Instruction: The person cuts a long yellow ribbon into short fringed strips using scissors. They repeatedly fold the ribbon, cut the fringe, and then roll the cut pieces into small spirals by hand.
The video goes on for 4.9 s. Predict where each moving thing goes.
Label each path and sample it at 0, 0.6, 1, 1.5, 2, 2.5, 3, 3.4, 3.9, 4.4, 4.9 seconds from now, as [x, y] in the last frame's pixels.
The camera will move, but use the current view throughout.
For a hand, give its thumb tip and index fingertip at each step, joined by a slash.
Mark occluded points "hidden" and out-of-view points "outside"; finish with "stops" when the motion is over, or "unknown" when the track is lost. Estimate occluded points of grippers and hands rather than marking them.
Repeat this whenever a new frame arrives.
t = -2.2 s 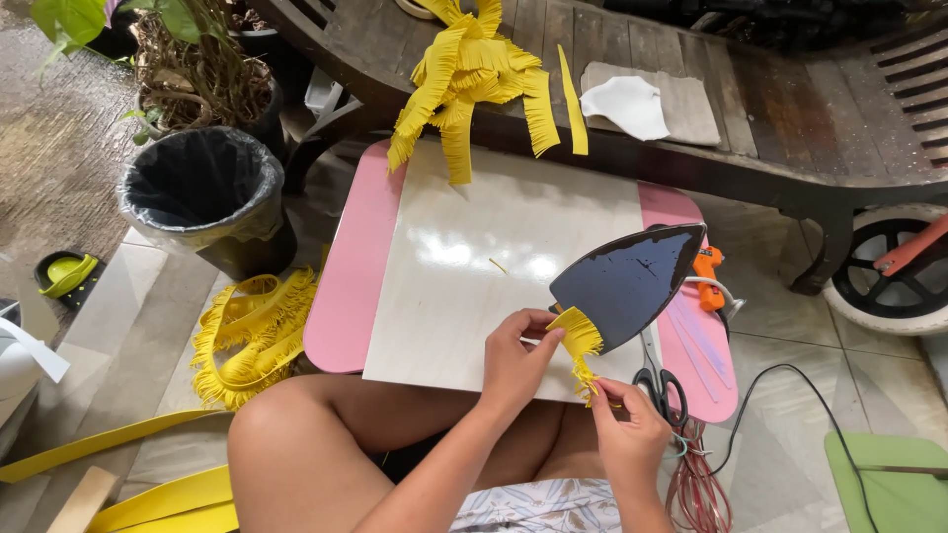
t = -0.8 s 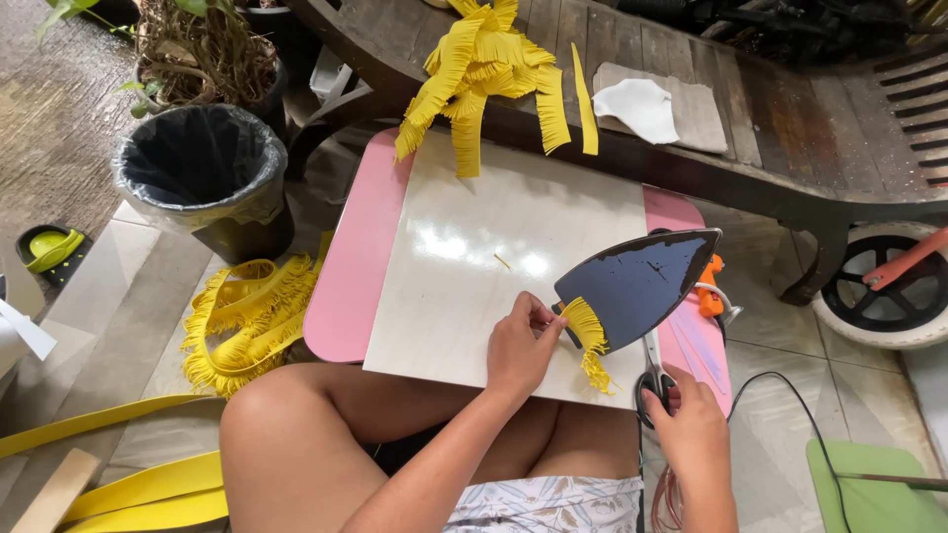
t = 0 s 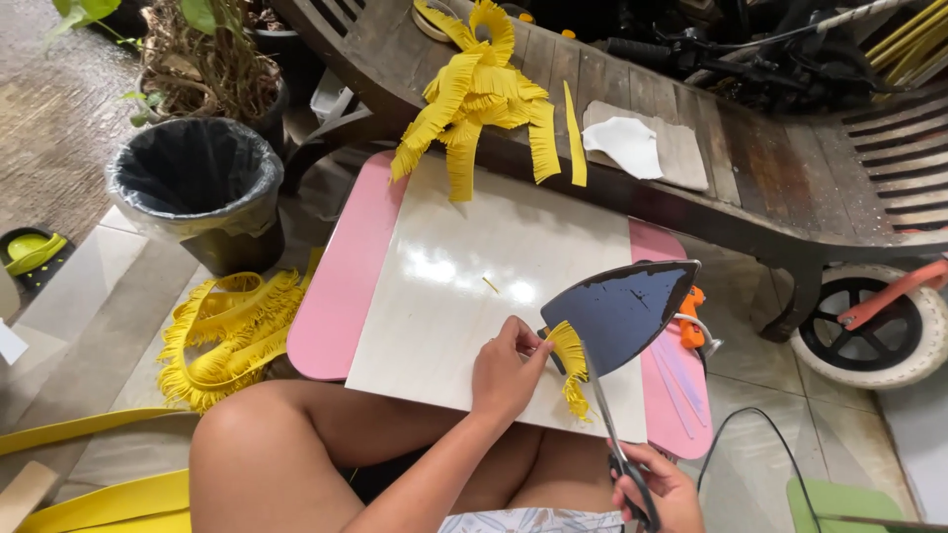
black-handled scissors: [618, 449] [603, 420] [609, 416] [608, 414] [611, 415] [597, 418] [602, 418] [608, 417] [608, 417] [610, 417] [598, 425]
right hand: [617, 480]/[614, 446] [608, 440]/[602, 417] [623, 430]/[603, 416] [622, 430]/[608, 412] [638, 431]/[613, 439] [610, 432]/[598, 423] [618, 432]/[607, 423] [628, 429]/[610, 425] [630, 430]/[614, 433] [631, 433]/[612, 430] [611, 441]/[601, 430]

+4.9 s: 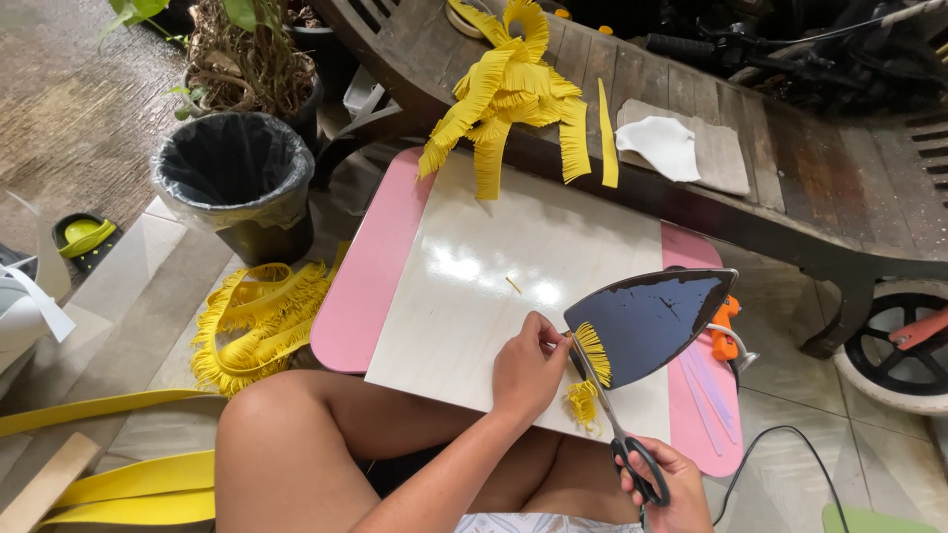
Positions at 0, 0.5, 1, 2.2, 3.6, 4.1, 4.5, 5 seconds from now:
short yellow fringed strip: [590, 370] [593, 372] [597, 451] [595, 493] [588, 526] outside stops
black-handled scissors: [619, 434] [735, 445] [666, 413] [689, 465] stops
left hand: [566, 343]/[552, 342] [552, 367]/[541, 354] [546, 423]/[532, 408] [535, 521]/[522, 478] outside outside outside/[557, 520] outside/[565, 530]
right hand: [632, 452]/[623, 439] [731, 477]/[735, 466] [662, 437]/[676, 423] [584, 514]/[589, 496] [581, 531]/[588, 507] outside/[586, 528] outside outside

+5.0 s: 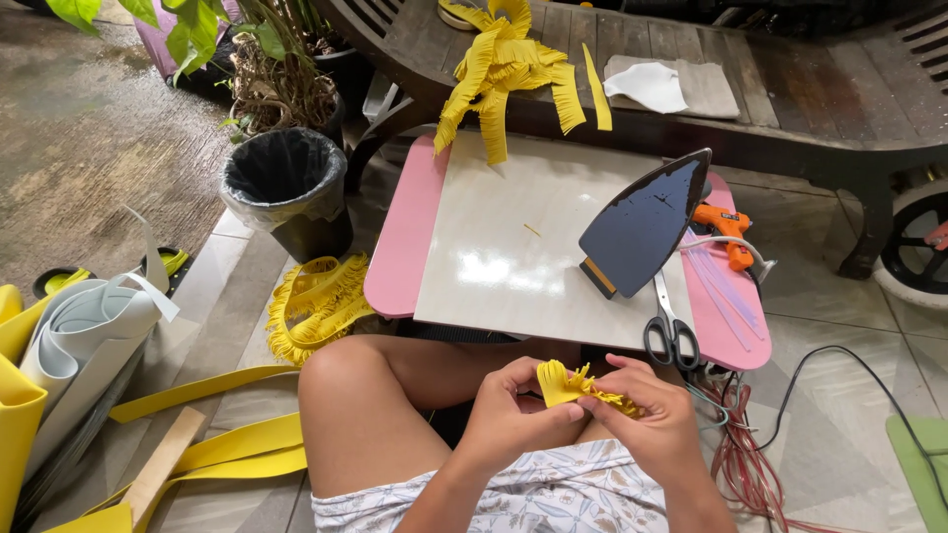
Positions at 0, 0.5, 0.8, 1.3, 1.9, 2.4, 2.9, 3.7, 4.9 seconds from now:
short yellow fringed strip: [578, 388] [587, 391] [586, 391] [579, 385] [592, 392] [599, 400] [594, 402] [597, 387] [599, 402]
left hand: [579, 415]/[568, 380] [581, 409]/[575, 397] [577, 409]/[573, 403] [581, 408]/[575, 361] [573, 415]/[566, 399] [580, 420]/[570, 408] [578, 420]/[562, 412] [577, 405]/[530, 347] [567, 410]/[554, 401]
right hand: [583, 406]/[587, 394] [591, 411]/[586, 399] [590, 412]/[585, 401] [587, 409]/[586, 402] [590, 422]/[599, 378] [587, 427]/[591, 395] [595, 431]/[595, 384] [591, 412]/[608, 368] [585, 421]/[599, 368]

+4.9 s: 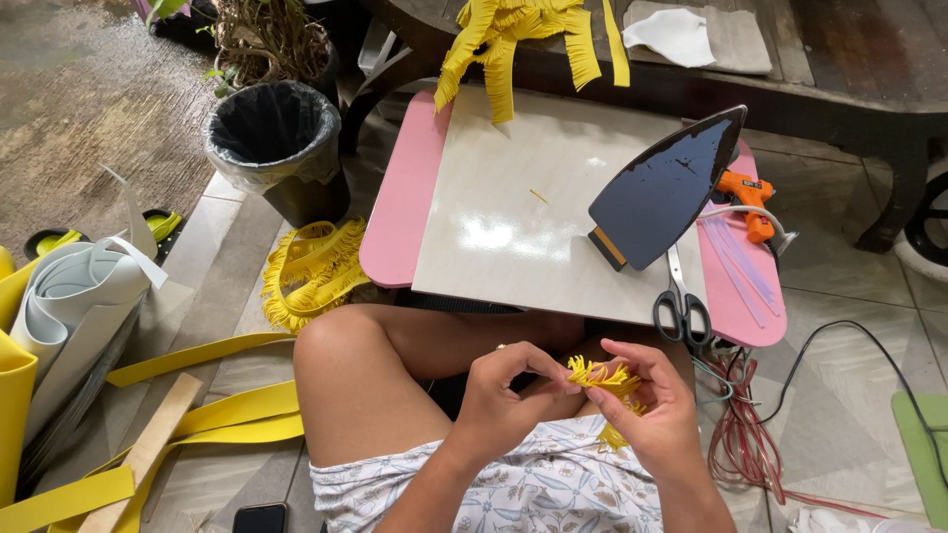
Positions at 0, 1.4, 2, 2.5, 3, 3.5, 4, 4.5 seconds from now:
short yellow fringed strip: [606, 383] [542, 347] [552, 367] [572, 377] [563, 370] [552, 352] [551, 359] [556, 371]
left hand: [573, 392]/[559, 383] [533, 348]/[541, 328] [558, 376]/[556, 355] [578, 409]/[576, 367] [540, 365]/[556, 351] [517, 355]/[526, 341] [545, 362]/[545, 353] [565, 388]/[553, 356]
right hand: [591, 401]/[607, 347] [612, 366]/[613, 347] [563, 378]/[563, 361] [602, 386]/[592, 375] [577, 379]/[578, 367] [579, 390]/[584, 345] [574, 382]/[582, 348] [583, 366]/[585, 353]

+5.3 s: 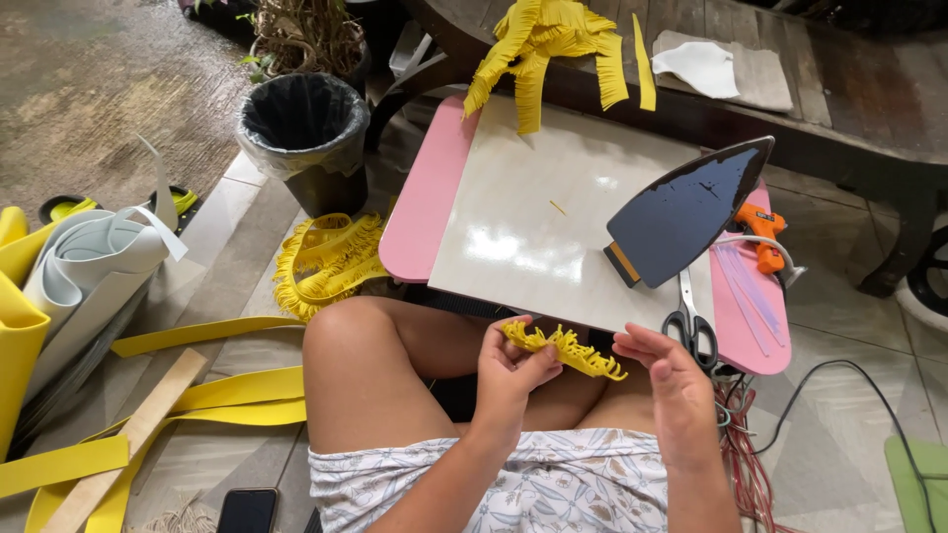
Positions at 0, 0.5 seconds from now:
left hand: [552, 353]/[532, 322] [563, 370]/[554, 341]
right hand: [655, 365]/[624, 335] [607, 371]/[593, 352]

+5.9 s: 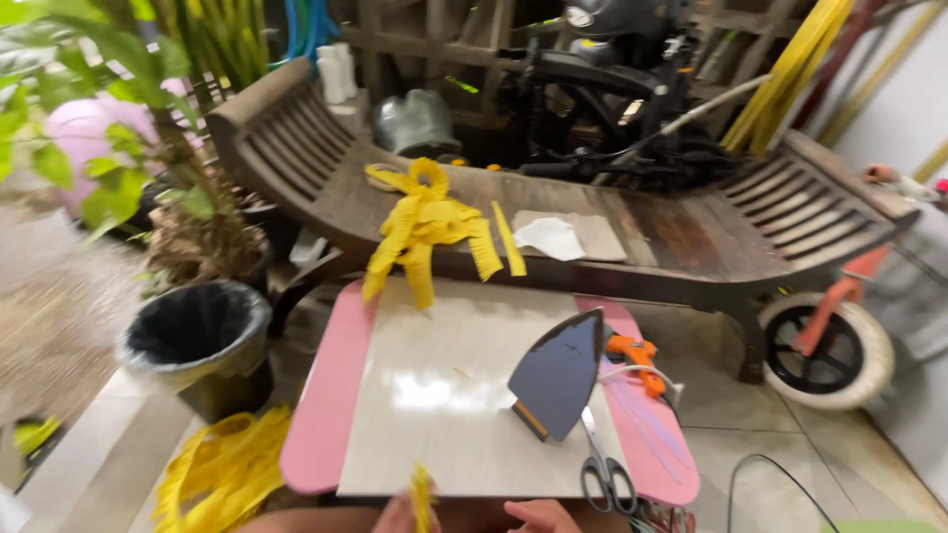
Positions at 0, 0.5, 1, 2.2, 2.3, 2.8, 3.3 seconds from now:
short yellow fringed strip: [422, 497] [433, 478] [496, 476] [492, 499] [491, 501] [500, 512] [503, 506]
left hand: [392, 486]/[408, 469] [412, 461]/[412, 445] [476, 474]/[471, 469] [511, 513]/[505, 499] [509, 515]/[500, 497] stops
right hand: outside/[509, 512] [514, 496]/[499, 488] [524, 477]/[510, 459] [519, 521]/[523, 516] [518, 523]/[523, 524] [517, 529]/[522, 518] [520, 525]/[518, 502]

